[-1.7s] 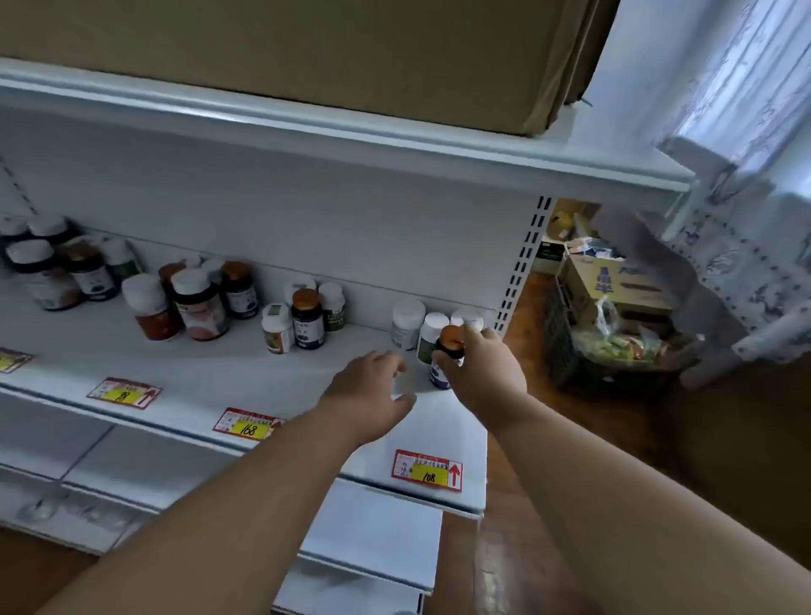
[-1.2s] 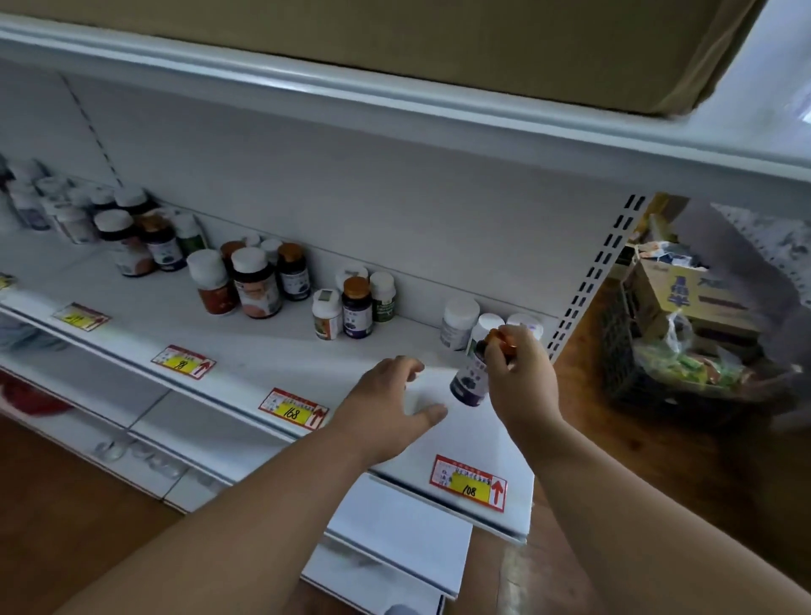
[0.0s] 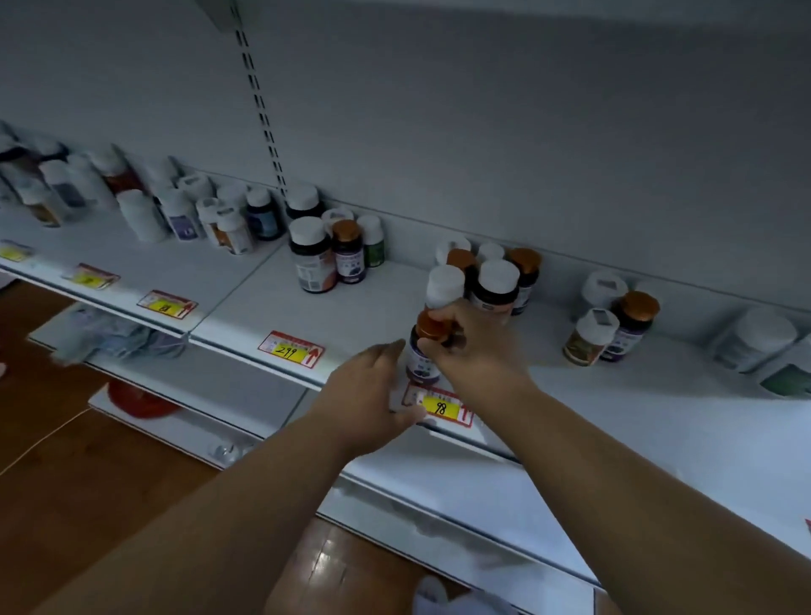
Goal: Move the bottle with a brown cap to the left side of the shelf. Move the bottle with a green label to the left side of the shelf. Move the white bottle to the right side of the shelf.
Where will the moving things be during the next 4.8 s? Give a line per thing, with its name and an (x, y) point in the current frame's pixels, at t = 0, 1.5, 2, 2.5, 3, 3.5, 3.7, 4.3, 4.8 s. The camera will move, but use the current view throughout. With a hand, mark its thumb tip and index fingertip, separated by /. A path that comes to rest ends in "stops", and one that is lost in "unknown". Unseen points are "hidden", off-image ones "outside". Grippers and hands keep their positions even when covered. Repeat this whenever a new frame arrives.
green-label bottle with white cap: (788, 372) (788, 372) (787, 367) (770, 390) (669, 418) (582, 400) stops
left hand: (428, 406)/(403, 334) (700, 450)/(690, 414) (788, 431)/(766, 400) (764, 447)/(729, 397) (662, 466)/(616, 395) (597, 451)/(556, 380) (596, 455)/(554, 378) (687, 420)/(655, 360) (790, 409)/(753, 361)
right hand: (419, 344)/(427, 325) (753, 411)/(776, 406) outside/(807, 342) (807, 376)/outside (684, 371)/(700, 377) (580, 383)/(586, 359) (578, 402)/(588, 360) (731, 380)/(724, 375) (768, 350)/(760, 302)

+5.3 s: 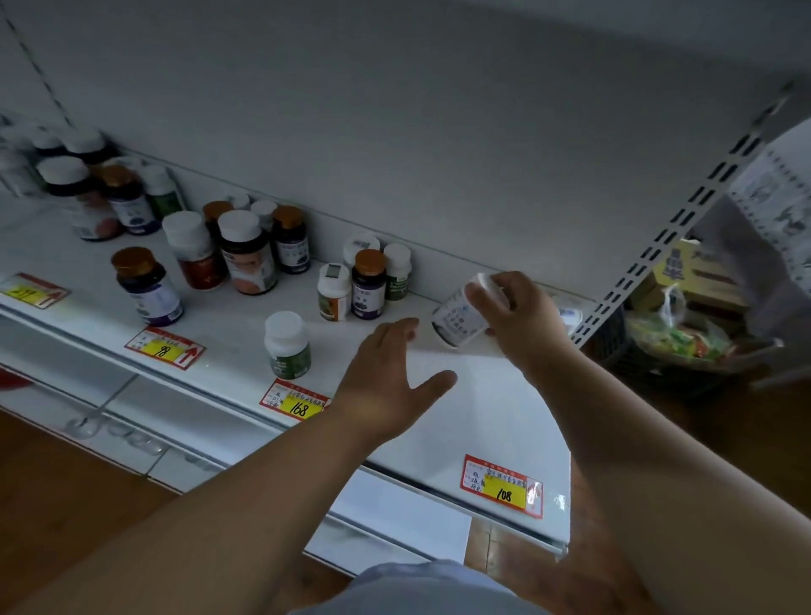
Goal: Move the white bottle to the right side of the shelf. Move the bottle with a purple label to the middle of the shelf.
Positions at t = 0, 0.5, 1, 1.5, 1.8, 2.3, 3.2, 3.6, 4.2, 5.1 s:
white bottle: (466, 312) (473, 404) (473, 413) (482, 410) (486, 406) (482, 416) (466, 412) stops
white bottle with barcode on cap: (566, 317) (566, 317) (566, 317) (533, 336) (532, 391) (508, 430) (521, 430) stops
purple-label bottle with brown cap: (369, 284) (369, 284) (369, 284) (369, 284) (369, 284) (369, 284) (369, 284) (369, 286) (209, 321) (162, 290)
left hand: (451, 373)/(416, 317) (468, 461)/(454, 387) (480, 460)/(462, 385) (496, 424)/(502, 368) (493, 428)/(493, 372) (476, 431)/(479, 379) (353, 363)/(328, 300) (292, 311)/(286, 253) (170, 327)/(219, 290) (145, 287)/(168, 242)
right hand: (467, 285)/(481, 290) (452, 394)/(474, 359) (498, 362)/(525, 348) (529, 323)/(548, 316) (546, 376)/(545, 356) (498, 448)/(512, 404) (378, 291)/(378, 251) (365, 274)/(383, 260) (213, 258)/(221, 256) (154, 285)/(160, 265)

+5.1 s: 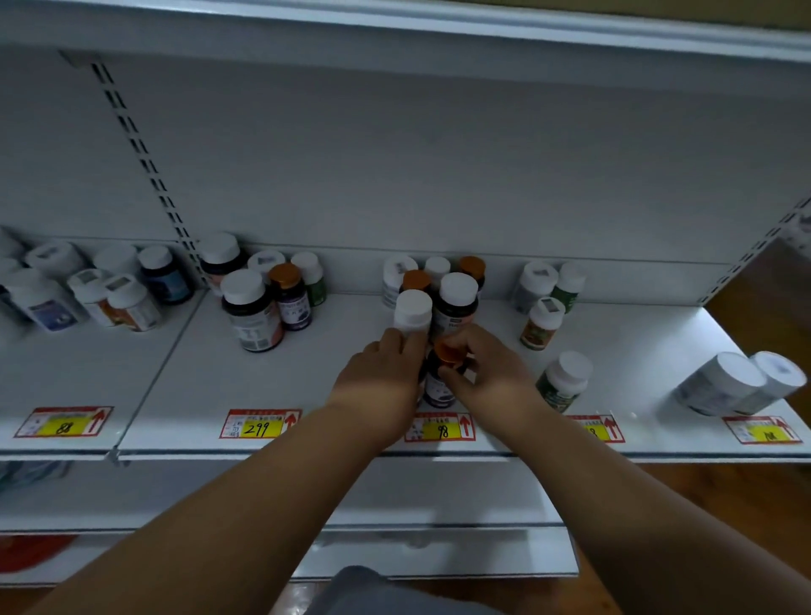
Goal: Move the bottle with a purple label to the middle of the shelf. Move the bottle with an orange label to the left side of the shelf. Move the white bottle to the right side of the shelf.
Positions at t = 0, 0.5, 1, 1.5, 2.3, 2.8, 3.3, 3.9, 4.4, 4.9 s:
small white bottle with orange label: (542, 323) (538, 322) (539, 292) (315, 384) (47, 373) (57, 365) (41, 371) stops
left hand: (419, 376)/(420, 326) (481, 348)/(468, 312) (551, 315)/(509, 294) (330, 426)/(301, 390) (39, 421)/(7, 384) (47, 407)/(37, 383) (19, 418)/(28, 378) (212, 537)/(220, 495) (449, 457)/(450, 423) (562, 343)/(549, 318)
right hand: (439, 371)/(442, 350) (544, 296)/(544, 282) (552, 255)/(544, 258) (297, 352)/(293, 348) (2, 364)/(8, 347) (14, 371)/(22, 347) outside/(14, 341) (214, 492)/(214, 487) (478, 427)/(477, 429) (564, 287)/(564, 272)

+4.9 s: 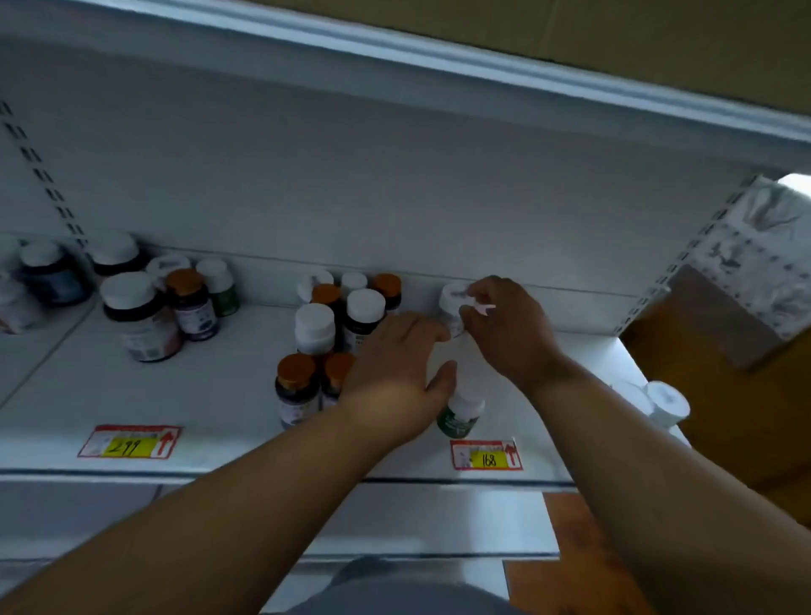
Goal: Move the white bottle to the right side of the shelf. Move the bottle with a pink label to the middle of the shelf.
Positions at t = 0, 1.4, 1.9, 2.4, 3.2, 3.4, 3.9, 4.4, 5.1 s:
white bottle with gold-striped label: (456, 308) (420, 350) (118, 458) outside outside outside outside outside outside
left hand: (449, 362)/(441, 336) (438, 402)/(417, 358) (49, 578)/(19, 512) unknown
right hand: (464, 306)/(466, 292) (432, 330)/(431, 310) (39, 481)/(12, 458) unknown

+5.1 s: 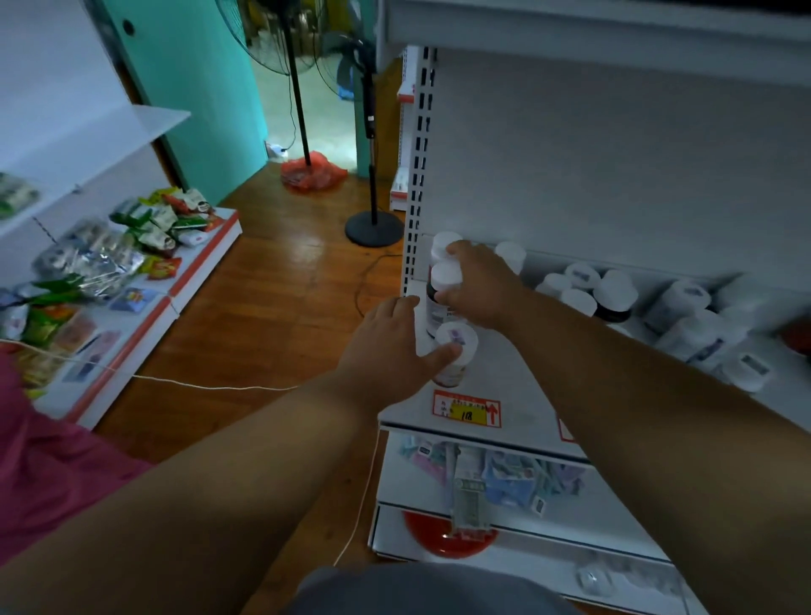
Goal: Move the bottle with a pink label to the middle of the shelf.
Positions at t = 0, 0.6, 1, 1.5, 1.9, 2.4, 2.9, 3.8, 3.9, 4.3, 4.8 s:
dark bottle with pink label and white cap: (445, 289) (586, 325) outside outside outside outside outside outside outside outside outside
left hand: (457, 342)/(417, 289) (580, 363)/(534, 287) outside outside outside outside outside outside outside outside outside
right hand: (435, 293)/(447, 249) (621, 242)/(626, 261) outside outside outside outside outside outside outside outside outside

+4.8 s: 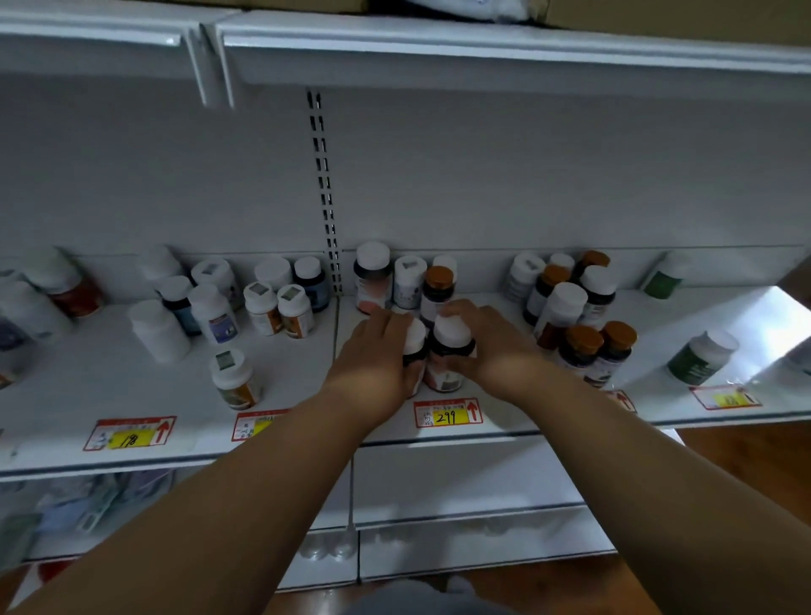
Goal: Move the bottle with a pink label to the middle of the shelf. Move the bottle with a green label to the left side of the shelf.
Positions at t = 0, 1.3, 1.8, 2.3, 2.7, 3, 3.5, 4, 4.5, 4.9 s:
green-label bottle with white cap: (702, 358) (702, 358) (702, 358) (704, 355) (681, 356) (676, 353) (671, 357) (670, 360) (672, 369) (672, 369)
green-label bottle with white cap: (665, 275) (665, 275) (665, 275) (682, 276) (662, 280) (703, 328) (732, 349) (756, 353) (788, 366) hidden
left hand: (415, 365)/(403, 320) (516, 353)/(509, 310) (708, 328)/(691, 295) (742, 354)/(731, 310) (710, 352)/(711, 319) (714, 357)/(714, 321) (718, 361)/(707, 322) (723, 364)/(711, 324) (707, 346)/(701, 321) (614, 328)/(611, 310)
right hand: (440, 355)/(440, 306) (546, 321)/(550, 277) (719, 285)/(719, 261) (716, 283)/(709, 252) (679, 278)/(679, 264) (715, 312)/(701, 293) (729, 351)/(722, 318) (736, 358)/(738, 334) (709, 303)/(687, 281) (585, 299)/(581, 269)

